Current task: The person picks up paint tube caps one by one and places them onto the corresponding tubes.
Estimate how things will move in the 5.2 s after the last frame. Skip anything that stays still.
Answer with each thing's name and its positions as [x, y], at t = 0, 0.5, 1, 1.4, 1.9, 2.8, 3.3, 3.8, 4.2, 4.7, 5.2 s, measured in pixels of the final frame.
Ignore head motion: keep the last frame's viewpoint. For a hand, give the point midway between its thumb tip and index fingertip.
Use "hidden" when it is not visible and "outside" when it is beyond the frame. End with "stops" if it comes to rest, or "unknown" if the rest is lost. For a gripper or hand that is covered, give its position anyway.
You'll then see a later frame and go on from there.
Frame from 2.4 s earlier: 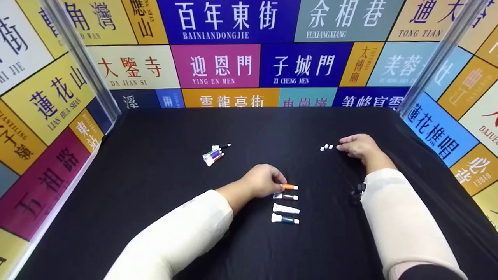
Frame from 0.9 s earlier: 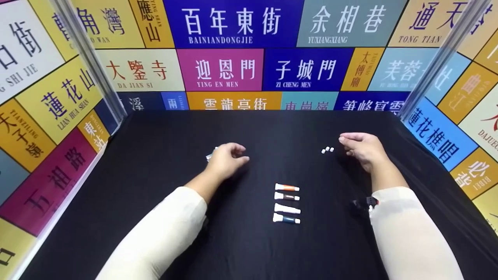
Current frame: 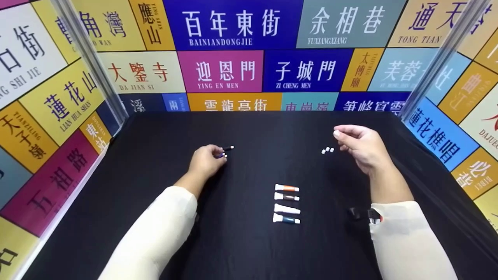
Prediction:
reddish-brown paint tube: [222, 156] [221, 158] [222, 158] [227, 150] [236, 146] [250, 149] [256, 145] [260, 144] [270, 149] [275, 154] [280, 158]
small white tube cap: [336, 133] [334, 132] [332, 133] [331, 137] [330, 143] [326, 151] [327, 155] [325, 160] [321, 160] [316, 155] [309, 154]
left hand: [229, 153] [225, 157] [227, 157] [233, 150] [242, 146] [256, 148] [263, 142] [267, 142] [278, 148] [284, 152] [289, 157]
right hand: [338, 129] [336, 127] [333, 130] [333, 135] [333, 142] [329, 150] [330, 155] [327, 160] [323, 160] [317, 155] [309, 153]

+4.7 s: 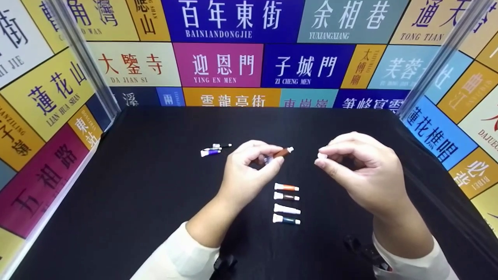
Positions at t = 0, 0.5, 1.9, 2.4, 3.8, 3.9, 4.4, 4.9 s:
reddish-brown paint tube: [279, 154] [285, 159] [289, 165] stops
small white tube cap: [322, 156] [314, 155] [302, 160] stops
left hand: [288, 152] [293, 157] [297, 163] stops
right hand: [324, 156] [315, 154] [306, 159] stops

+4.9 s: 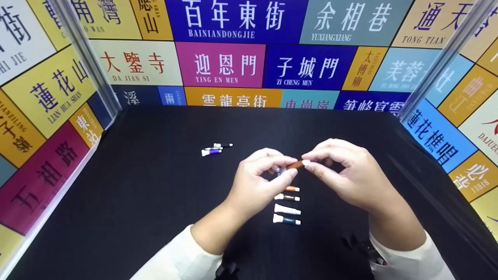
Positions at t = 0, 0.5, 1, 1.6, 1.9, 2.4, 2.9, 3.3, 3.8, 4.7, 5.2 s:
reddish-brown paint tube: [293, 166] [294, 165] [294, 161] [294, 164] [295, 164] [291, 171] [290, 176] [290, 179] [289, 181] stops
small white tube cap: [306, 162] [307, 161] [307, 157] [306, 162] [305, 164] [299, 170] [297, 176] [296, 179] stops
left hand: [300, 165] [302, 165] [297, 161] [297, 162] [297, 163] [293, 169] [292, 174] [291, 176] [290, 177] [291, 177] [281, 165]
right hand: [309, 160] [310, 160] [310, 155] [320, 143] [325, 139] [329, 127] [332, 127] [337, 125] [337, 129] [336, 142] [333, 147]

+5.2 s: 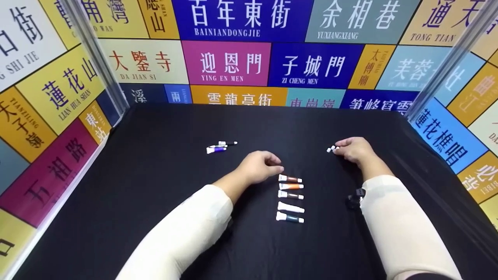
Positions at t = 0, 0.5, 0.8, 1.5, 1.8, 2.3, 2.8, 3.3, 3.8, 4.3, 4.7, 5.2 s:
purple paint tube: [217, 149] [217, 149] [217, 149] [219, 149] [220, 149] [221, 149] [218, 149] [218, 149] [216, 145] [224, 138] [229, 135] [239, 133]
small white tube cap: [338, 148] [337, 148] [338, 147] [340, 141] [339, 140] [337, 137] [335, 136] [330, 136] [338, 135] [339, 140] [340, 144] [340, 151]
left hand: [286, 163] [267, 150] [257, 145] [238, 142] [232, 142] [223, 142] [223, 147] [222, 148] [222, 145] [229, 137] [235, 134] [245, 132]
right hand: [339, 146] [338, 147] [339, 145] [341, 138] [341, 135] [339, 131] [336, 130] [332, 130] [338, 129] [340, 136] [341, 141] [340, 150]

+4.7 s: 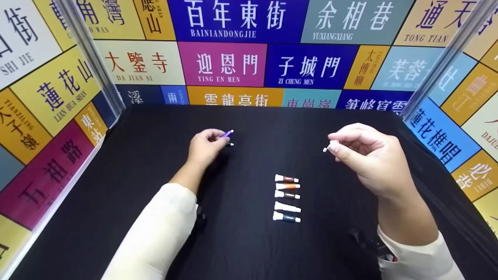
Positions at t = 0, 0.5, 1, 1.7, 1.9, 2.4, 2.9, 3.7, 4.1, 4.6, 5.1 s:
purple paint tube: [226, 135] [235, 133] [248, 134] [269, 142] [274, 146] [281, 154] [287, 159] [290, 162] [292, 164] stops
small white tube cap: [334, 143] [334, 150] [333, 158] [332, 162] [331, 163] [326, 162] [319, 158] [309, 160] [308, 161] [307, 162] hidden
left hand: [232, 135] [242, 132] [254, 133] [275, 141] [280, 144] [288, 152] [294, 158] [297, 161] [300, 163] stops
right hand: [336, 141] [335, 149] [335, 157] [334, 163] [332, 162] [327, 161] [320, 157] [312, 158] stops

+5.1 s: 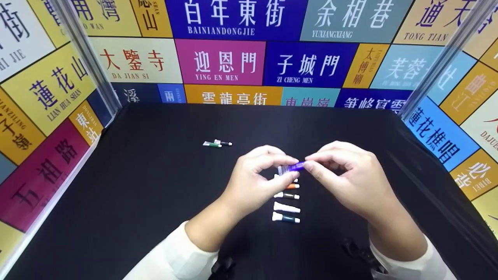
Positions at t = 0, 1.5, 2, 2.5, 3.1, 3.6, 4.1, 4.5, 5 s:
small white tube cap: hidden [309, 162] [309, 163] [308, 163] [307, 161] [308, 156] [303, 157] [299, 159] [295, 164]
left hand: [302, 165] [302, 164] [302, 164] [302, 164] [300, 164] [298, 158] [295, 160] [293, 161] [288, 164]
right hand: [309, 161] [312, 160] [311, 163] [311, 161] [309, 160] [311, 154] [320, 139] [325, 126] [330, 124]

